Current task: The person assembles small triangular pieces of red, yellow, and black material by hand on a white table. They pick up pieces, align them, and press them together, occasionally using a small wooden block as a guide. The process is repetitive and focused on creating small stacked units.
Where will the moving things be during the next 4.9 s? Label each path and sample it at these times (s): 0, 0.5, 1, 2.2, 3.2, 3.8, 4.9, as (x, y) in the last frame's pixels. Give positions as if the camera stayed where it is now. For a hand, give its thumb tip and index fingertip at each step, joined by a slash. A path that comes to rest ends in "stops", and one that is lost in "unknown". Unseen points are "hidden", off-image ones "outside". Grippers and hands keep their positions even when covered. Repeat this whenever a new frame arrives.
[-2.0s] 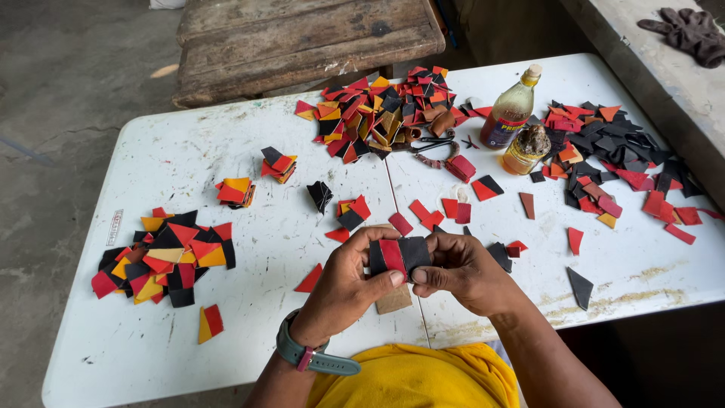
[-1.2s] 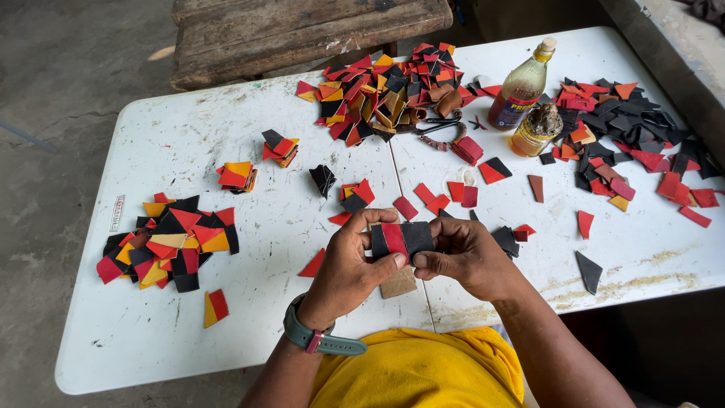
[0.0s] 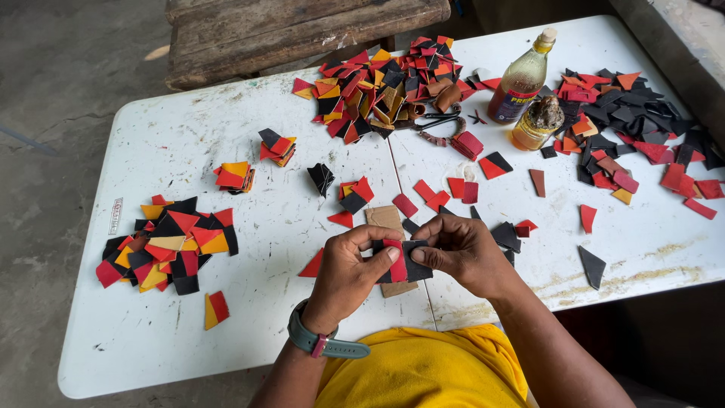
black patch with red center stripe: (400, 262) (400, 269) (408, 279) (399, 257) (385, 250) (383, 245) (381, 244)
left hand: (395, 252)/(398, 237) (399, 255)/(399, 245) (404, 263)/(398, 238) (402, 273)/(389, 240) (376, 255)/(376, 239) stops
right hand: (416, 256)/(416, 248) (413, 251)/(408, 247) (420, 260)/(415, 257) (424, 270)/(419, 263) (396, 239)/(396, 235) (393, 235)/(390, 231) (394, 254)/(393, 250)

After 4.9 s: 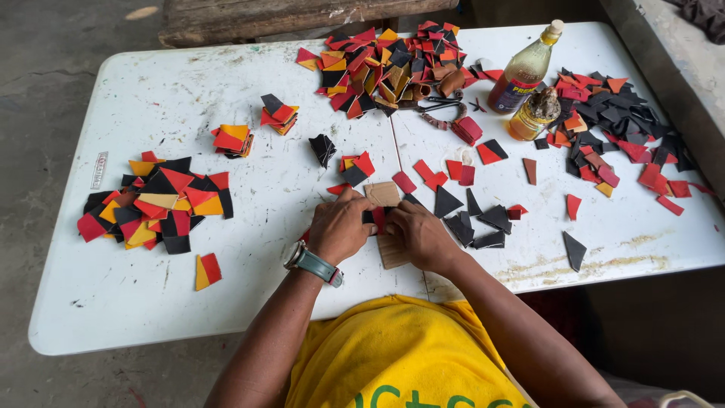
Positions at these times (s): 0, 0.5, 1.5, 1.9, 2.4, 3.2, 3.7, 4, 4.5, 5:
black patch with red center stripe: (378, 219) (380, 222) (377, 218) (376, 220) (380, 215) (375, 214) (384, 211) (393, 226) (409, 209) (399, 201)
narrow black strip: (412, 201) (416, 206) (423, 216) (431, 223) (429, 218) (429, 218) (429, 218) hidden hidden hidden
left hand: (374, 230)/(371, 210) (376, 231)/(372, 208) (377, 233)/(371, 213) (374, 231)/(374, 211) (377, 231)/(369, 205) (374, 228)/(368, 206) (378, 225)/(366, 197) (386, 216)/(383, 206) (394, 204)/(393, 194) (355, 183)/(378, 170)
right hand: (391, 229)/(389, 226) (394, 222)/(393, 217) (386, 243)/(392, 204) (383, 247)/(386, 213) (389, 259)/(384, 223) (376, 233)/(384, 194) (405, 242)/(415, 192) (396, 213)/(391, 204) (429, 164)/(425, 134) (421, 205)/(415, 167)

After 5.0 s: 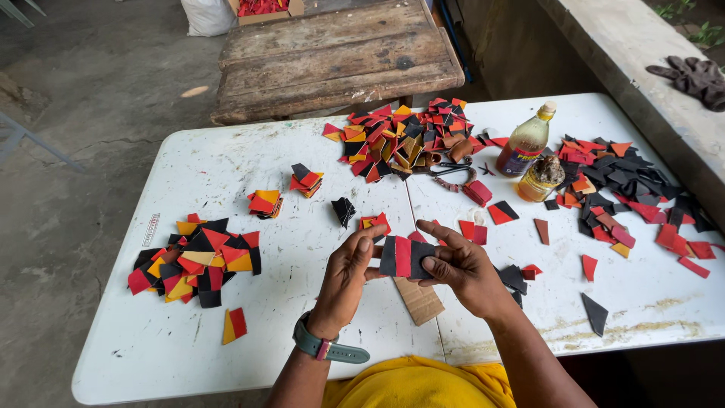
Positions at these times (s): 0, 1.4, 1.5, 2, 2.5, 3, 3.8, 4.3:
black patch with red center stripe: (404, 257) (214, 244) stops
brown cardboard strip: (415, 289) (415, 289) (415, 289) (404, 277) (403, 277) (410, 283) (403, 292) (403, 299)
yellow and red patch: (233, 325) (229, 322) (237, 323) (357, 312) (386, 294) (397, 285) stops
left hand: (363, 241)/(385, 228) (230, 318)/(217, 308) (243, 321)/(234, 311) (349, 305)/(349, 298) (377, 284)/(376, 279) (390, 278)/(386, 271) (389, 282)/(382, 270) (389, 282)/(376, 264)
right hand: (426, 260)/(420, 225) (453, 295)/(446, 285) (452, 297)/(445, 286) (412, 322)/(411, 308) (421, 345)/(414, 312) (419, 342)/(404, 321) (424, 343)/(407, 332) (475, 289)/(462, 281)

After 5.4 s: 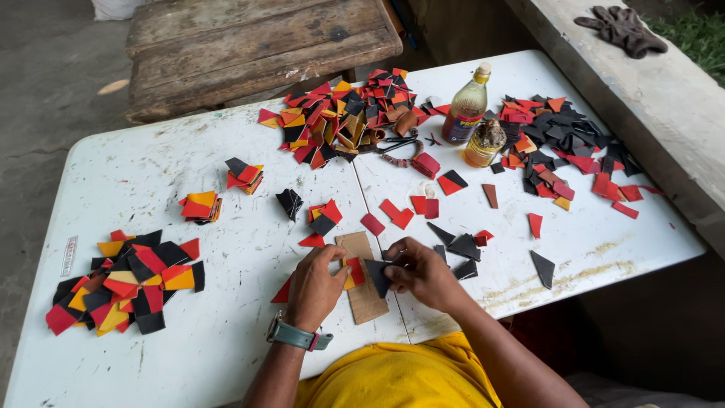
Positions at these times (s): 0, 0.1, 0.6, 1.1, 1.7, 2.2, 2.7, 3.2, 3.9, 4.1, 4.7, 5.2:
yellow and red patch: (352, 273) (352, 277) (352, 285) stops
left hand: (349, 269)/(342, 256) (348, 272)/(345, 254) (345, 284)/(347, 269) (348, 289)/(350, 277) (351, 296)/(351, 279) (350, 295)/(349, 278) (350, 295)/(353, 275) (349, 298)/(349, 280) (351, 296)/(351, 280) (350, 294)/(351, 279) (352, 301)/(351, 280) (350, 301)/(356, 280)
right hand: (390, 272)/(390, 261) (384, 278)/(383, 271) (394, 273)/(388, 264) (390, 277)/(387, 268) (387, 277)/(384, 266) (385, 276)/(383, 265) (397, 274)/(388, 258) (383, 268)/(383, 258) (382, 251)/(381, 251) (370, 266)/(370, 251) (382, 273)/(375, 251) (383, 256)/(380, 249)

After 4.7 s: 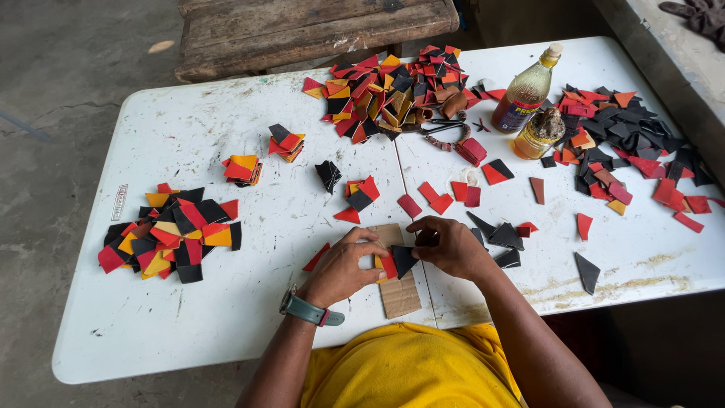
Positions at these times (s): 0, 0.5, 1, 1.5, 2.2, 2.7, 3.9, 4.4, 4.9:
yellow and red patch: (385, 266) (387, 267) (385, 266) (386, 264) (385, 268) (400, 153) stops
black triangular piece: (402, 258) (403, 256) (413, 252) (407, 260) (415, 271) (413, 272) (421, 275) stops
red and black patch: (496, 172) (496, 172) (496, 172) (496, 172) (496, 172) (496, 172) (512, 155) (425, 244) (418, 259)
left hand: (382, 278)/(384, 258) (380, 277)/(389, 257) (382, 277)/(383, 249) (383, 276)/(383, 249) (383, 276)/(379, 255) (400, 146)/(397, 131) (410, 280)/(397, 249) (422, 239)/(416, 204) (412, 249)/(406, 217)
right hand: (415, 254)/(410, 231) (419, 237)/(415, 230) (418, 255)/(409, 236) (420, 253)/(421, 245) (425, 269)/(430, 258) (425, 271)/(427, 261) (519, 162)/(524, 155) (447, 257)/(443, 221) (457, 275)/(426, 233)

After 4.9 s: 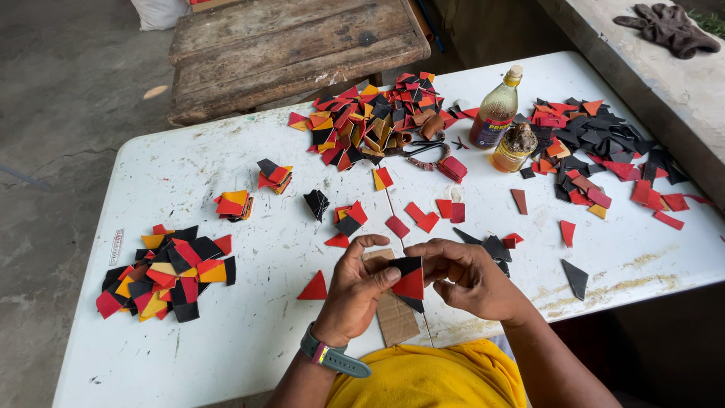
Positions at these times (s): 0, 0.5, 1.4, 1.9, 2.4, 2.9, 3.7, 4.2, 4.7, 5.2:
brown cardboard strip: (392, 300) (392, 300) (392, 300) (392, 300) (392, 300) (384, 293) (375, 285) stops
black triangular piece: (413, 303) (413, 303) (403, 293) (403, 290) (411, 290) (430, 295) (420, 313) stops
red and black patch: (407, 279) (389, 274) (383, 297) (381, 295) (388, 301) (382, 294) (374, 290) (386, 294) (370, 289) (373, 288)
left hand: (397, 270)/(390, 240) (383, 271)/(377, 250) (378, 286)/(368, 285) (378, 285)/(369, 282) (385, 290)/(397, 270) (388, 311)/(369, 271) (370, 307)/(356, 266) (376, 308)/(382, 278) (366, 305)/(350, 263) (369, 306)/(354, 263)
right hand: (444, 292)/(410, 254) (438, 296)/(415, 249) (414, 286)/(418, 285) (415, 286)/(419, 285) (423, 283)/(424, 278) (444, 296)/(446, 288) (399, 328)/(408, 309) (397, 329)/(408, 312) (399, 328)/(399, 301) (399, 327)/(398, 301)

